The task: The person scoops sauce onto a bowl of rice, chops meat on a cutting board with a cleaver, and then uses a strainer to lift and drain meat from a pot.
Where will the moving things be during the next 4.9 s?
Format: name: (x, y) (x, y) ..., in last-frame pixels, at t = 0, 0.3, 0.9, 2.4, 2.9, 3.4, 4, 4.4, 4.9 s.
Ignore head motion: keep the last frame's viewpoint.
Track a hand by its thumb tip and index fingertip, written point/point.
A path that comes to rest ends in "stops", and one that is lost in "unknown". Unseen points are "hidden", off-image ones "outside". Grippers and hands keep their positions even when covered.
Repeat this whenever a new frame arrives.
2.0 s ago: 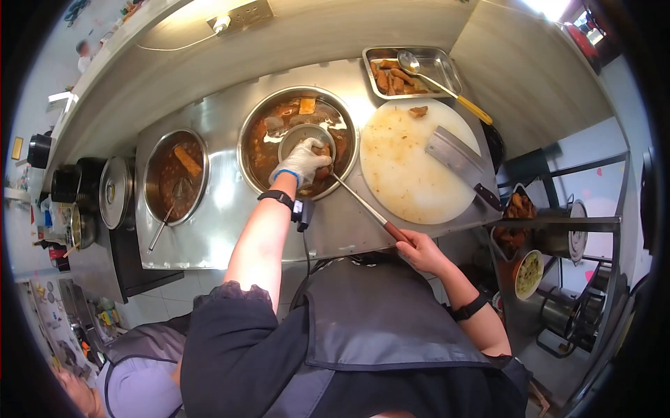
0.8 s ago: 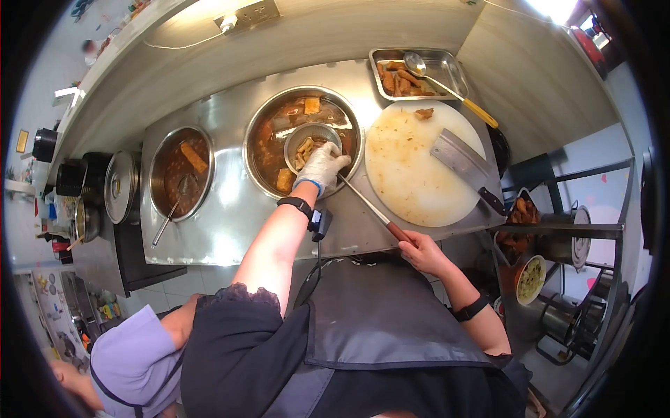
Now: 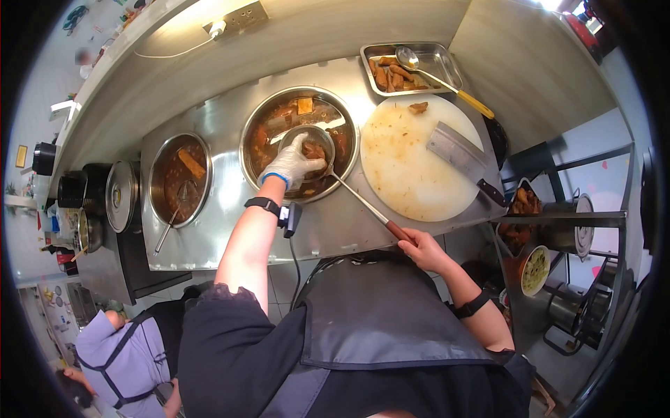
long metal strainer with wooden handle: (334, 175) (337, 177) (336, 175) (320, 177) (324, 174) (327, 170) (333, 170) stops
left hand: (317, 160)/(308, 137) (322, 152)/(317, 148) (316, 149)/(322, 146) (224, 146)/(235, 140) (234, 141)/(237, 133) (278, 122)/(278, 113) (310, 148)/(311, 132) (306, 143)/(308, 134) (304, 137)/(296, 136)
right hand: (400, 244)/(396, 236) (399, 243)/(397, 236) (398, 242)/(395, 241) (382, 239)/(378, 240) (379, 242)/(375, 242) (386, 243)/(380, 240) (393, 246)/(388, 237) stops

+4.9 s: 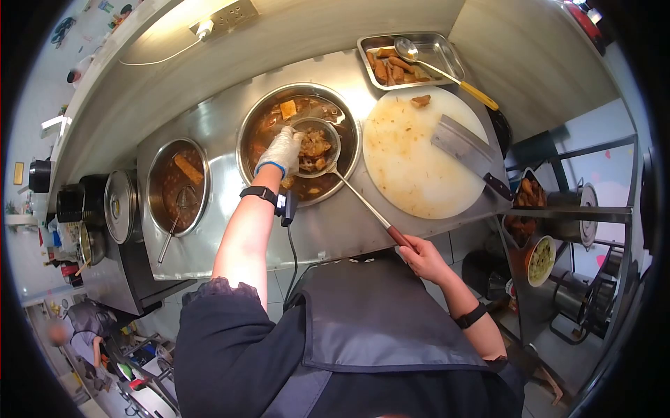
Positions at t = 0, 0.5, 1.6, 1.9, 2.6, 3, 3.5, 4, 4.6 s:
long metal strainer with wooden handle: (336, 172) (336, 172) (329, 176) (332, 174) (328, 174) (312, 183) (310, 195) (333, 190) (330, 195)
left hand: (302, 138)/(294, 137) (309, 138)/(309, 135) (313, 155)/(315, 152) (315, 155)/(315, 151) (287, 129)/(289, 125) (220, 134)/(250, 131) (262, 157)/(262, 151) (247, 139)/(263, 124) (201, 211)/(204, 198)
right hand: (400, 249)/(395, 242) (400, 249)/(394, 243) (395, 249)/(387, 242) (396, 248)/(390, 234) (392, 247)/(386, 243) (374, 241)/(371, 245) (366, 245)/(368, 255) (392, 219)/(390, 224) (395, 219)/(391, 221)

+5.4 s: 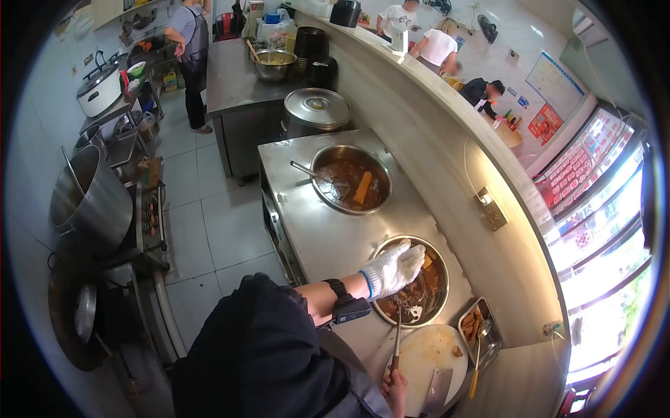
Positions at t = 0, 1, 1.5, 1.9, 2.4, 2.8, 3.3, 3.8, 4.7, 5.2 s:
long metal strainer with wooden handle: (399, 322) (411, 312) (411, 312) (418, 326) (419, 326) (421, 322) (422, 325) (420, 321) (416, 316) (417, 314)
left hand: (406, 244)/(420, 249) (406, 235)/(422, 245) (403, 235)/(420, 242) (409, 243)/(421, 246) (409, 251)/(420, 252) (415, 248)/(429, 261) (414, 255)/(424, 264) (416, 262)/(423, 269) (405, 250)/(421, 264) (414, 254)/(423, 262)
right hand: (396, 370)/(389, 369) (400, 364)/(396, 366) (401, 364)/(396, 364) (409, 366)/(403, 371) (410, 366)/(404, 367) (409, 366)/(403, 370) (412, 366)/(405, 367) (399, 365)/(393, 365) (392, 367)/(387, 367) (387, 369)/(388, 366)

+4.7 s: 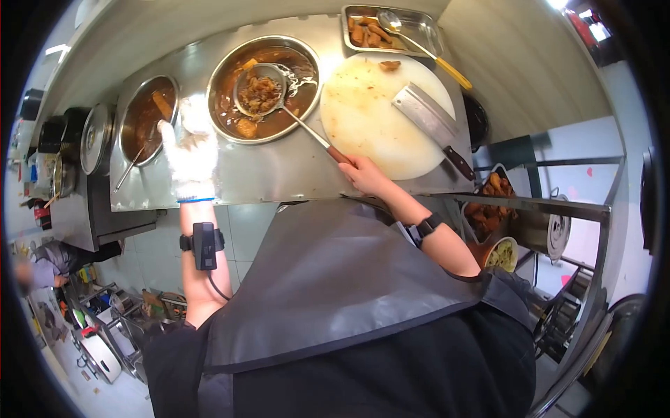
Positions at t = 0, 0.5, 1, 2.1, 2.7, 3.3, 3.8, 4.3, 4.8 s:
left hand: (159, 125)/(184, 103) (162, 117)/(187, 98) (160, 120)/(183, 100) (161, 121)/(173, 105) (161, 119)/(170, 106) (150, 137)/(164, 116) (149, 139)/(160, 120) (156, 143)/(163, 132) (155, 142)/(161, 130)
right hand: (339, 167)/(339, 170) (341, 173)/(342, 167) (339, 172)/(339, 164) (337, 155)/(339, 164) (340, 153)/(340, 157) (337, 148)/(336, 155) (339, 150)/(335, 155) (344, 150)/(339, 155) (346, 149)/(342, 155)

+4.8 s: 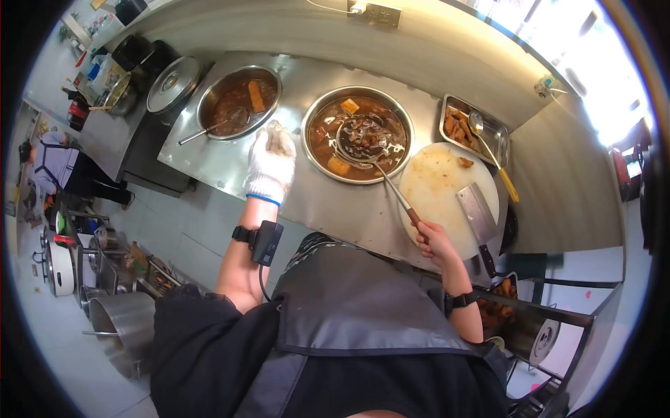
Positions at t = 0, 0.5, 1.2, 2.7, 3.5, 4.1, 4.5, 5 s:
left hand: (260, 132)/(272, 126) (252, 137)/(261, 129) (250, 143)/(258, 135) (296, 146)/(307, 140) (288, 147)/(299, 142) (291, 147)/(301, 141) (291, 143)/(303, 138) (293, 141)/(305, 135)
right hand: (420, 223)/(414, 226) (421, 222)/(413, 226) (410, 223)/(407, 228) (418, 228)/(414, 227) (417, 227)/(415, 230) (415, 227)/(413, 228) (411, 227)/(412, 234) (406, 226)/(404, 230)

